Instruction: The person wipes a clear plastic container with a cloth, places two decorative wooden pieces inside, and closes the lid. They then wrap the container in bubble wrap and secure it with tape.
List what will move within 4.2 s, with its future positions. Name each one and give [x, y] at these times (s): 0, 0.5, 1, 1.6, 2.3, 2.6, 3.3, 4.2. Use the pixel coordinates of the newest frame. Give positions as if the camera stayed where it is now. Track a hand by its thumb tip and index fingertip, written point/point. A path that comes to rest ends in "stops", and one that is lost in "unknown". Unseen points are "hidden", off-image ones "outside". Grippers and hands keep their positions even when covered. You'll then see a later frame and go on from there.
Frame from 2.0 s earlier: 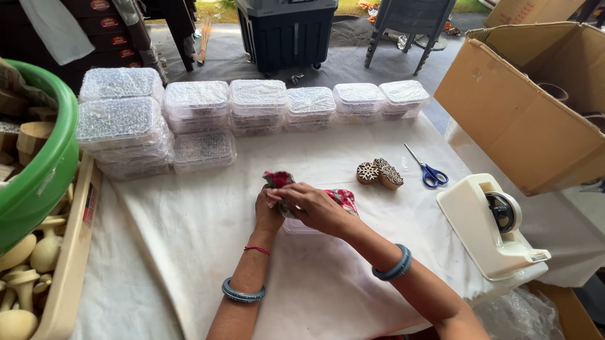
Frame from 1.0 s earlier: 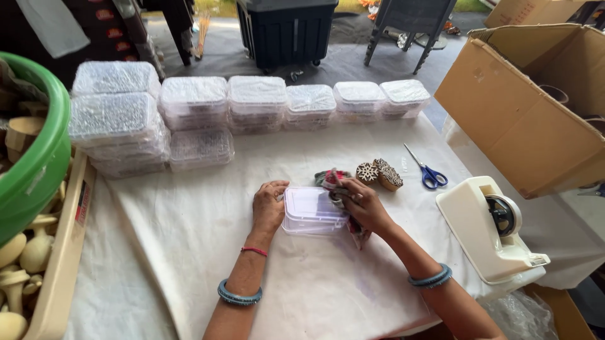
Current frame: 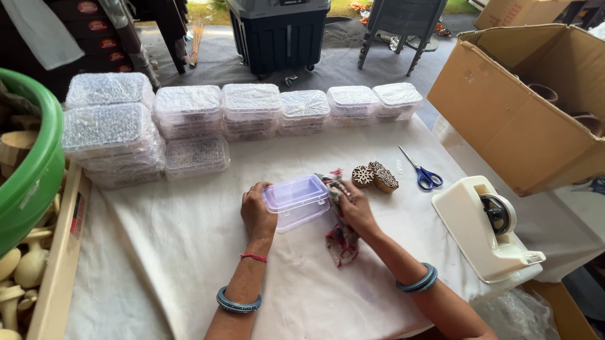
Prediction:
clear plastic container with hinged lid: [299, 202] [318, 207] [319, 206] [296, 191] [299, 184] [297, 181] [303, 188] [301, 189]
red floral cloth: [340, 222] [344, 216] [346, 216] [329, 201] [324, 215] [333, 218] [332, 192] [352, 208]
left hand: [273, 195]/[274, 186] [303, 200]/[303, 188] [302, 200]/[306, 193] [293, 204]/[296, 196] [291, 194]/[307, 197] [283, 193]/[301, 191] [308, 205]/[318, 202] [284, 182]/[289, 176]
right hand: [338, 193]/[333, 184] [351, 183]/[342, 176] [344, 186]/[343, 178] [321, 222]/[323, 196] [313, 238]/[300, 230] [330, 224]/[324, 213] [327, 207]/[326, 189] [359, 178]/[364, 170]

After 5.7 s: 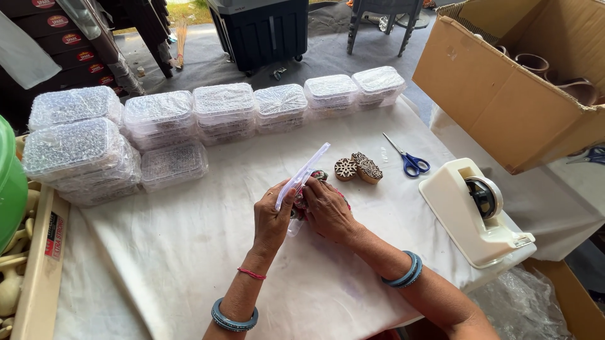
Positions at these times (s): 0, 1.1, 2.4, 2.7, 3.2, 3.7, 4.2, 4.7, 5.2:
clear plastic container with hinged lid: [301, 189] [303, 188] [302, 192] [296, 194] [273, 182] [282, 178] [291, 175] stops
red floral cloth: [307, 196] [303, 231] [335, 226] [395, 217] [413, 222] stops
round wooden snowflake block: [345, 169] [345, 169] [345, 169] [345, 169] [345, 169] [345, 169] [346, 169] [347, 170] [302, 184]
left hand: [293, 190]/[294, 181] [291, 191]/[292, 178] [284, 187]/[289, 181] [278, 187]/[279, 180] [253, 192]/[231, 172] [274, 189]/[256, 175] [303, 208]/[271, 176] [304, 211]/[270, 175] [306, 215]/[270, 173]
right hand: [307, 210]/[302, 191] [305, 222]/[291, 200] [334, 225]/[318, 209] [400, 208]/[398, 195] [323, 213]/[314, 191] [302, 207]/[307, 204] [334, 176]/[336, 165] [345, 184]/[342, 157] [304, 197]/[301, 166]

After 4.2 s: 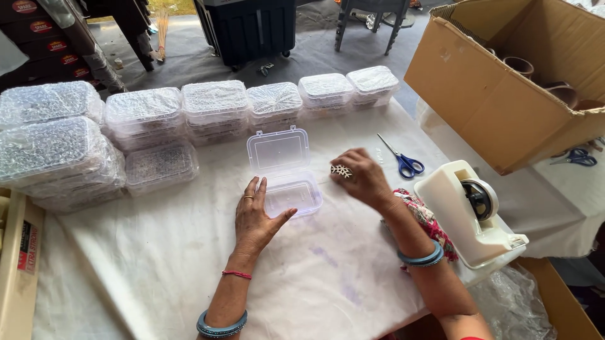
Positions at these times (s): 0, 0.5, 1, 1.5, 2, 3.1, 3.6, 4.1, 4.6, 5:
round wooden snowflake block: [341, 172] [341, 172] [296, 189] [277, 196] stops
oblong carved wooden block: [363, 170] [363, 170] [363, 170] [363, 170] [362, 170] [303, 189] stops
right hand: [330, 179]/[332, 169] [340, 187]/[337, 159] [299, 201]/[296, 170] [284, 207]/[279, 184] [364, 169]/[380, 149] [303, 202]/[314, 189] [303, 205]/[310, 195] [317, 180]/[321, 174] [313, 182]/[316, 175] [319, 172]/[321, 150]

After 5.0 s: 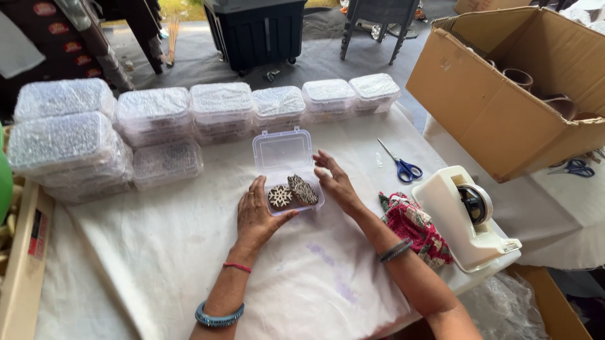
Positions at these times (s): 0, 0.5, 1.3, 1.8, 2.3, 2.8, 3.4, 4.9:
clear plastic container with hinged lid: [288, 175] [291, 197] [294, 196] [293, 197] [291, 195] [290, 196] [284, 188] [291, 187]
left hand: [298, 216]/[262, 177] [292, 222]/[252, 172] [284, 214]/[269, 184] [281, 225]/[268, 183] [281, 223]/[269, 185] [280, 222]/[269, 186] [261, 211]/[251, 184] outside
right hand: [316, 171]/[319, 151] [319, 171]/[311, 179] [309, 185]/[309, 179] [309, 186]/[306, 171] [307, 187]/[305, 174] [307, 186]/[305, 173] [307, 183]/[306, 170] [315, 180]/[315, 167]

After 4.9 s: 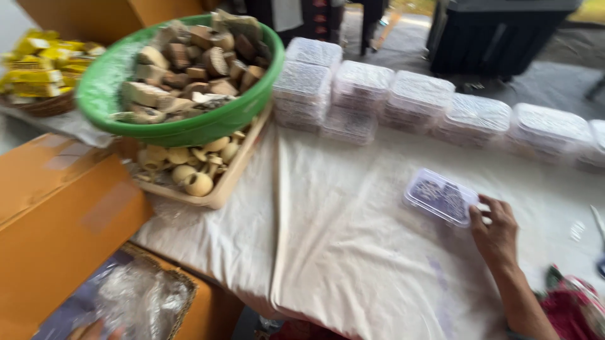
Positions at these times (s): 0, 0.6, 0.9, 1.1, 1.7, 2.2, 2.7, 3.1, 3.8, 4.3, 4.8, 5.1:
clear plastic container with hinged lid: [441, 198] [440, 200] [438, 191] [438, 191] [439, 191] [438, 189] [435, 187] [437, 191] [438, 200] stops
crumpled bubble wrap piece: [137, 293] [126, 291] [119, 290] [106, 288] [103, 299] [149, 282] [161, 284] [148, 287] hidden hidden hidden hidden
left hand: [136, 308]/[125, 294] [157, 273]/[152, 264] [84, 317]/[78, 315] [66, 309]/[64, 306] [60, 312]/[54, 294] [146, 300]/[146, 275] [161, 281]/[161, 275] [163, 302]/[160, 279] [420, 220]/[425, 169] [414, 211]/[421, 177] stops
right hand: [471, 206]/[478, 195] [473, 208]/[480, 196] [468, 201]/[475, 190] [468, 201]/[477, 192] [469, 199]/[479, 191] [468, 197]/[478, 189] [465, 196]/[473, 187] [467, 200]/[473, 187] outside outside outside outside

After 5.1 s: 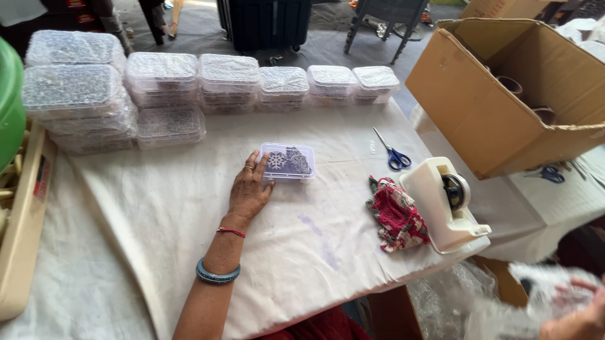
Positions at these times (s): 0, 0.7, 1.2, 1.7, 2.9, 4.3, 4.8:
long bubble wrap sheet: [534, 302] [370, 187] [329, 229] [341, 231] [309, 190] [275, 157] [303, 159]
left hand: [273, 184]/[267, 153] [320, 195]/[313, 163] [287, 180]/[291, 175] [294, 183]/[296, 179] [297, 193]/[303, 187] [283, 193]/[264, 159] [254, 170]/[257, 168]
right hand: [600, 297]/[598, 282] [329, 157]/[316, 155] [386, 279]/[405, 233] [407, 275]/[405, 266] [373, 241]/[374, 208] [310, 169]/[313, 169] [347, 157]/[345, 154]

